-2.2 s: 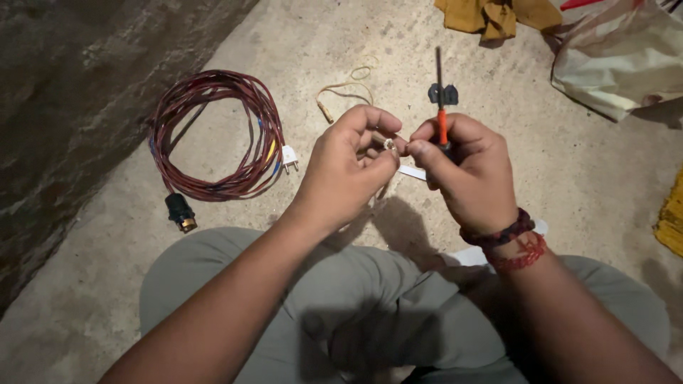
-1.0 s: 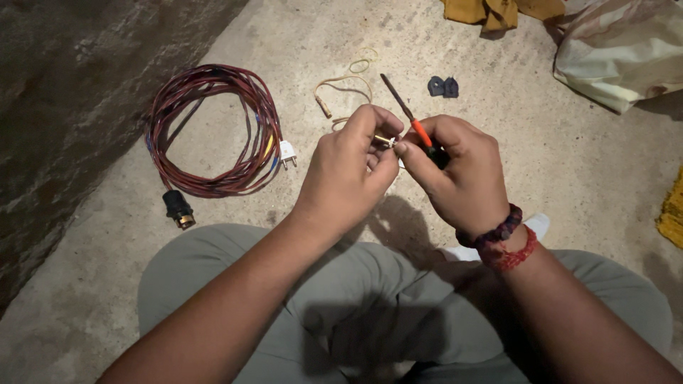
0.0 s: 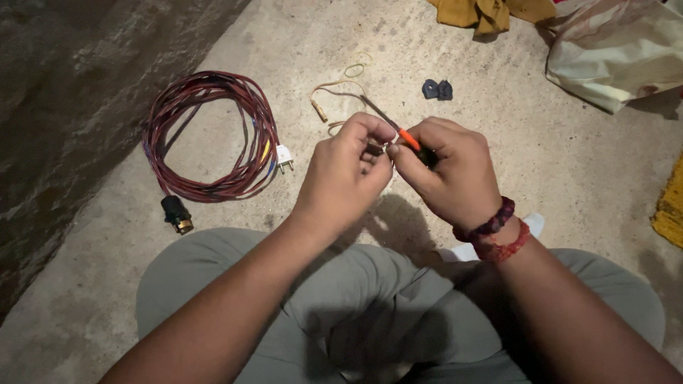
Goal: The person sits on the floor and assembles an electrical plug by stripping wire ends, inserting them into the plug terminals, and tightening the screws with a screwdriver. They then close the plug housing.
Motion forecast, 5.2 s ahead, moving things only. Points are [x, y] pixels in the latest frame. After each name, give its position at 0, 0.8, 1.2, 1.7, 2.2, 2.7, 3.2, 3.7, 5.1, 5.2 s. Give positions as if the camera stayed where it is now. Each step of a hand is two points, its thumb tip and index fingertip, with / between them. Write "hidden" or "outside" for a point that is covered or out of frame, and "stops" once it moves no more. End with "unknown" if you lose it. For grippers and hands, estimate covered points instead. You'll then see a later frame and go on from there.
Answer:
orange and black screwdriver: [404, 135] [406, 137] [408, 135] [414, 125] [405, 135] [411, 124] [430, 135] [439, 140] [433, 145] [435, 146]
white plug insert with two brass pins: [384, 147] [382, 146] [384, 148] [381, 147] [383, 148] [385, 148] [366, 133] [370, 130] [362, 134] [363, 135]
left hand: [389, 154]/[386, 136] [385, 154]/[384, 135] [386, 158]/[385, 141] [383, 156]/[384, 140] [381, 158]/[387, 142] [385, 156]/[387, 140] [375, 142]/[377, 129] [375, 140]/[381, 131] [367, 142]/[373, 133] [368, 142]/[375, 133]
right hand: [397, 150]/[403, 146] [399, 152]/[405, 147] [397, 154]/[403, 145] [404, 144]/[409, 143] [399, 156]/[403, 148] [398, 148]/[398, 151] [447, 147]/[427, 134] [459, 153]/[444, 133] [456, 156]/[451, 140] [452, 162]/[455, 141]

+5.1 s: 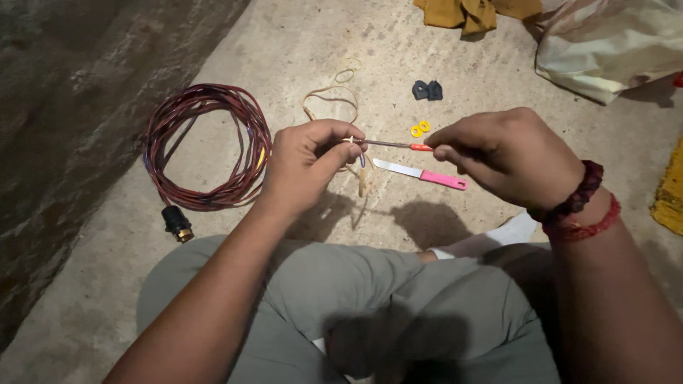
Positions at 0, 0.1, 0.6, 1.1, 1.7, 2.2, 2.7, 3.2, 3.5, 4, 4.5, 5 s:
orange and black screwdriver: [418, 147] [421, 148] [420, 143] [416, 146] [415, 164] [405, 152] [407, 160] [405, 165] [404, 154] [400, 158] stops
white plug insert with two brass pins: [350, 141] [352, 142] [351, 140] [348, 142] [350, 149] [339, 140] [346, 151] [343, 151] stops
left hand: [355, 148]/[361, 139] [356, 147]/[363, 138] [354, 148]/[359, 136] [349, 147]/[357, 139] [351, 156]/[359, 146] [341, 148]/[347, 138] [350, 161]/[354, 153] [347, 159]/[352, 150] [343, 153]/[349, 148] [340, 155]/[346, 148] [343, 159]/[349, 152] [346, 155]/[351, 148]
right hand: [441, 157]/[436, 142] [439, 164]/[440, 143] [441, 156]/[439, 140] [434, 165]/[444, 150] [436, 168]/[420, 171] [424, 167]/[428, 155] [425, 165]/[413, 162] [424, 163]/[411, 170] [422, 161]/[419, 157] [416, 160]/[400, 156] [419, 159]/[399, 164] [418, 168]/[412, 158]

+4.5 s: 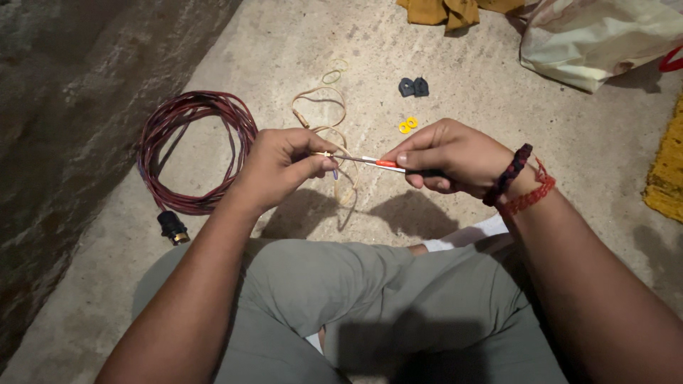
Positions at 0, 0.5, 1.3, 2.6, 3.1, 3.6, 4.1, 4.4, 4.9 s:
orange and black screwdriver: [385, 164] [387, 160] [384, 158] [420, 153] [422, 146] stops
white plug insert with two brass pins: [326, 155] [326, 149] [323, 150] [327, 127] [345, 126] [346, 130] [341, 132] [334, 121] [334, 120]
thin beige wire: [327, 101] [326, 102] [328, 101] [340, 98] [340, 94] [341, 96] [338, 99] [358, 139] [359, 139]
left hand: [328, 162]/[335, 155] [331, 157]/[336, 150] [326, 156]/[332, 150] [328, 139]/[331, 119] [343, 137]/[343, 111] [342, 139]/[345, 118] [335, 138]/[345, 121] [333, 127]/[331, 109] [332, 126]/[332, 107]
right hand: [402, 158]/[383, 164] [402, 167]/[396, 158] [400, 165]/[381, 156] [429, 158]/[428, 153] [383, 131]/[375, 124] [364, 141]/[361, 147] [365, 148]/[360, 153] [416, 92]/[408, 94] [432, 122]/[433, 121]

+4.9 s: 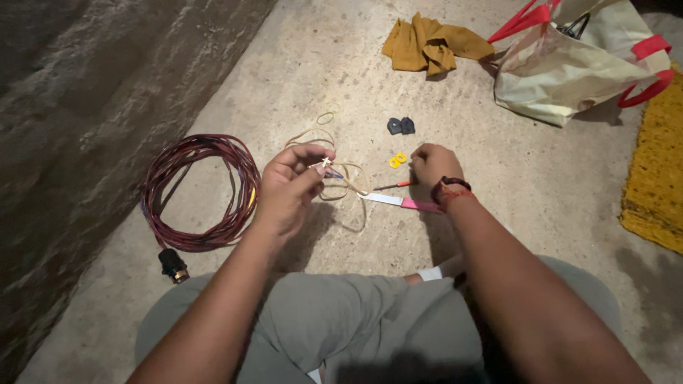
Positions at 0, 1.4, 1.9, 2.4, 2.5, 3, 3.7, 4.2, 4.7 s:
white plug insert with two brass pins: [324, 163] [335, 165] [322, 158] [334, 173] [332, 179] [332, 189] [351, 170] [337, 205] [346, 245]
thin beige wire: [347, 179] [358, 182] [347, 181] [352, 199] [348, 205] [325, 209] [327, 212] [321, 242] [322, 284]
black plug housing half: [408, 126] [406, 126] [409, 125] [411, 130] [407, 126] [373, 182] [370, 174] [344, 209] [343, 292]
left hand: [322, 168]/[322, 152] [329, 167]/[336, 154] [311, 156]/[321, 147] [333, 178]/[333, 158] [332, 182]/[331, 163] [331, 189]/[334, 175] [351, 170]/[357, 161] [329, 208]/[335, 198] [330, 245]/[338, 233]
right hand: [415, 160]/[416, 158] [411, 146]/[409, 125] [419, 134]/[413, 122] [405, 140]/[411, 122] [397, 138]/[404, 120] [377, 173]/[382, 169] [385, 171]/[386, 166] [361, 196]/[359, 188] [374, 240]/[365, 222]

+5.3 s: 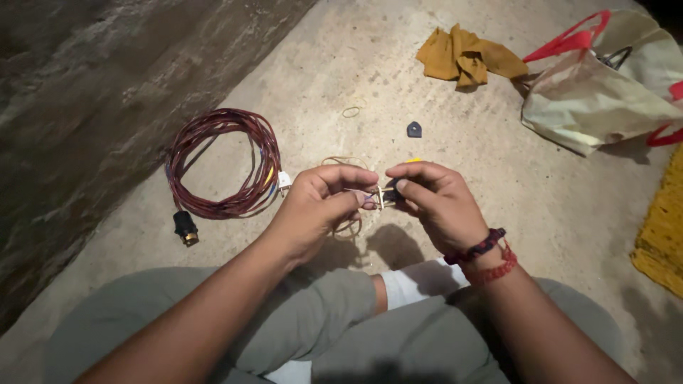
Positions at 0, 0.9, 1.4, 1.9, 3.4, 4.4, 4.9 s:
thin beige wire: [348, 225] [339, 163] [340, 163] [340, 163] [336, 163] stops
black plug housing half: [393, 191] [383, 206] stops
left hand: [363, 196]/[373, 179] [367, 212]/[367, 197] [370, 213]/[371, 192] [367, 211]/[378, 189] [368, 200]/[379, 196] stops
right hand: [402, 186]/[392, 175] [399, 187]/[385, 191] [386, 205]/[374, 194] [387, 220]/[374, 193] [401, 210]/[390, 186] [398, 216]/[387, 197] [399, 214]/[386, 194]

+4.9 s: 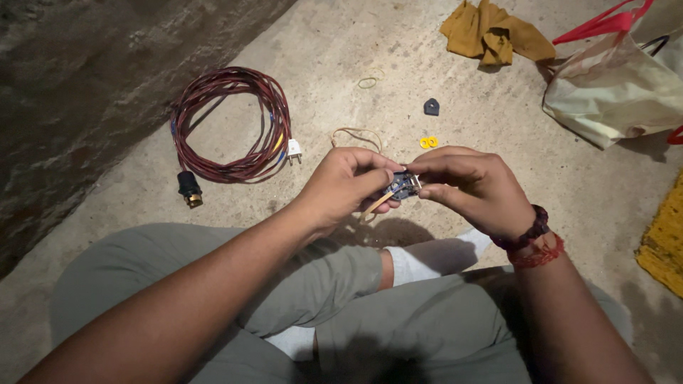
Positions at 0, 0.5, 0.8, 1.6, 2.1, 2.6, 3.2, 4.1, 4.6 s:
white plug insert with two brass pins: [416, 182] [416, 184] [416, 186] [401, 196] [402, 197] [405, 185] [403, 183] [415, 176] [408, 175]
black plug housing half: [403, 186] [403, 186] [402, 187] [394, 198] [392, 200] [393, 194] [393, 194] [402, 188] [400, 186]
left hand: [389, 172]/[402, 172] [389, 173]/[401, 174] [389, 172]/[402, 174] [390, 195]/[393, 184] [388, 199]/[399, 181] [388, 197]/[397, 173] [388, 200]/[393, 177] [389, 196]/[401, 174] [394, 187]/[394, 170]
right hand: [423, 193]/[411, 171] [425, 191]/[411, 170] [424, 194]/[412, 175] [406, 202]/[401, 187] [411, 201]/[400, 186] [396, 199]/[397, 179] [399, 199]/[395, 179] [410, 185]/[408, 172] [416, 179]/[400, 164]

